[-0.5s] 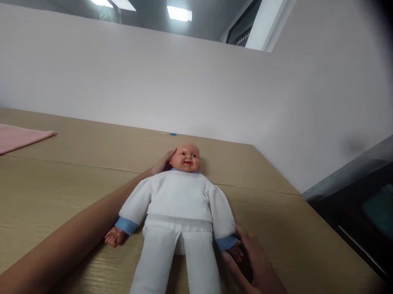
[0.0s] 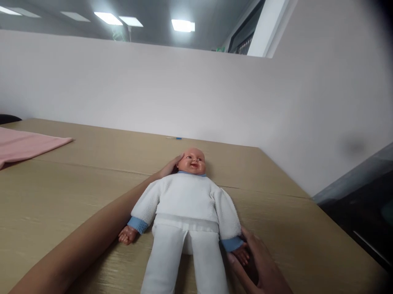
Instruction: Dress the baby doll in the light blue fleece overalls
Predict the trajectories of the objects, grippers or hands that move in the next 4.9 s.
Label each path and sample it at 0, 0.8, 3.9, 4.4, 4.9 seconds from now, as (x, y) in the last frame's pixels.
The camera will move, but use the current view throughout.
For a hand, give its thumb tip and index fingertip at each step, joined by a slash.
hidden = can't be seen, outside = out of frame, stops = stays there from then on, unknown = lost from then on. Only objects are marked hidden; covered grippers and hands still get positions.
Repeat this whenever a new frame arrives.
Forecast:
baby doll in white outfit: (186, 212) (186, 211) (185, 204) stops

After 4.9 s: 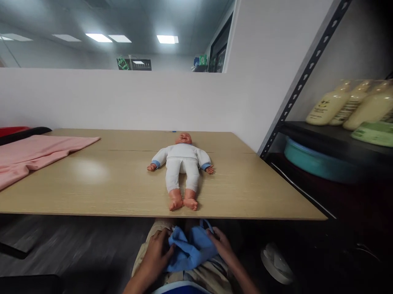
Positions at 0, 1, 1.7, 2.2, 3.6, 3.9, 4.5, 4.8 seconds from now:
baby doll in white outfit: (182, 161) (182, 160) (184, 151) (183, 145) stops
light blue fleece overalls: (190, 249) (188, 249) (206, 230) (202, 220) (183, 191) (177, 189) (187, 175) (197, 168)
left hand: (174, 245)/(173, 237) (178, 205)/(172, 186) (178, 184)/(173, 174) (204, 220)/(204, 191) (183, 169)/(184, 162) (181, 161)/(184, 156) (182, 153)/(184, 152) (180, 147)/(184, 148)

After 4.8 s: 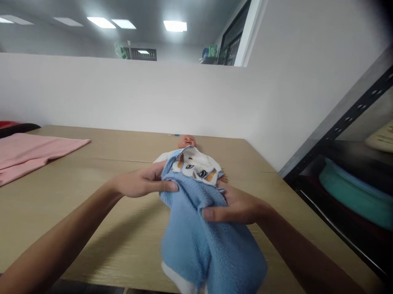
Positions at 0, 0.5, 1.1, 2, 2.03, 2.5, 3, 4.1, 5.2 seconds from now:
light blue fleece overalls: (206, 227) (190, 196) (191, 190) (191, 222) (191, 222) (191, 226) (194, 235) (186, 212) (193, 212)
left hand: (179, 191)/(186, 186) (175, 186)/(183, 190) (168, 186)/(173, 189) (174, 215)/(177, 205) (174, 217)/(178, 207) (175, 216)/(179, 213) (180, 228)/(178, 218) (171, 203)/(167, 189) (172, 181)/(173, 179)
right hand: (197, 220)/(181, 186) (193, 202)/(186, 186) (196, 185)/(181, 186) (190, 214)/(194, 214) (191, 216)/(194, 216) (192, 223)/(188, 218) (193, 226)/(193, 220) (184, 211)/(189, 205) (211, 200)/(209, 198)

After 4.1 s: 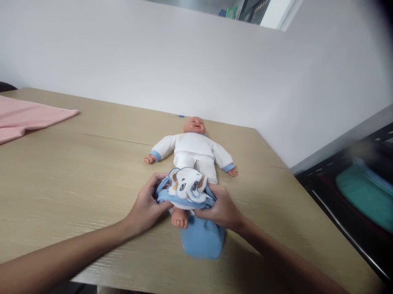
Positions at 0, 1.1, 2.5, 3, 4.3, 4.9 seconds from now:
light blue fleece overalls: (193, 208) (203, 210) (210, 213) (210, 199) (209, 206) (211, 220)
left hand: (176, 197)/(172, 179) (179, 172)/(180, 169) (205, 199)/(203, 198) (198, 198)/(209, 200) (208, 207)/(207, 201) (203, 215)/(205, 199)
right hand: (191, 207)/(197, 200) (226, 199)/(220, 194) (231, 202)/(215, 207) (234, 203)/(219, 204) (220, 205)/(215, 206) (229, 240)/(231, 231)

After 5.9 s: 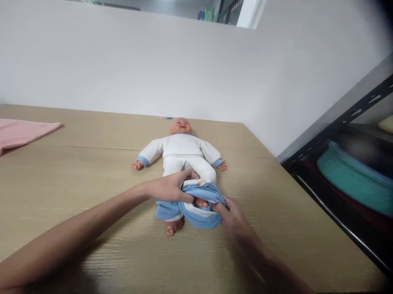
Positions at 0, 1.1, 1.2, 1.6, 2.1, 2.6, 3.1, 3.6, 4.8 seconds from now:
light blue fleece overalls: (195, 207) (198, 202) (197, 202) (197, 203) (198, 201) (195, 203) (197, 200) (195, 195) (182, 198)
left hand: (194, 203)/(197, 185) (193, 199)/(198, 179) (192, 199)/(198, 179) (188, 203)/(197, 177) (191, 200)/(199, 176) (190, 203)/(198, 175) (188, 215)/(191, 188) (199, 200)/(194, 183) (163, 171)/(163, 176)
right hand: (207, 202)/(203, 199) (210, 203)/(208, 197) (209, 207)/(208, 194) (206, 214)/(207, 195) (207, 199)/(204, 194) (206, 219)/(201, 201) (212, 202)/(212, 189) (218, 199)/(210, 184) (203, 179)/(199, 178)

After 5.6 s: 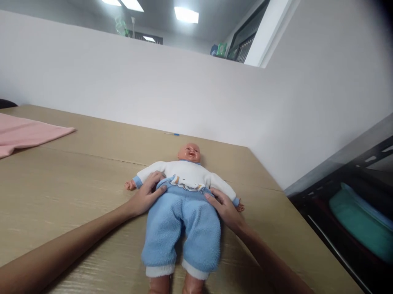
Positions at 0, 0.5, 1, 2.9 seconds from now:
light blue fleece overalls: (183, 222) (183, 218) (184, 212) (186, 210)
left hand: (167, 183)/(164, 186) (166, 184)/(164, 189) (164, 176)/(166, 176) (164, 180)/(169, 179)
right hand: (204, 192)/(204, 197) (206, 190)/(203, 190) (213, 188)/(204, 190) (210, 191)/(212, 198)

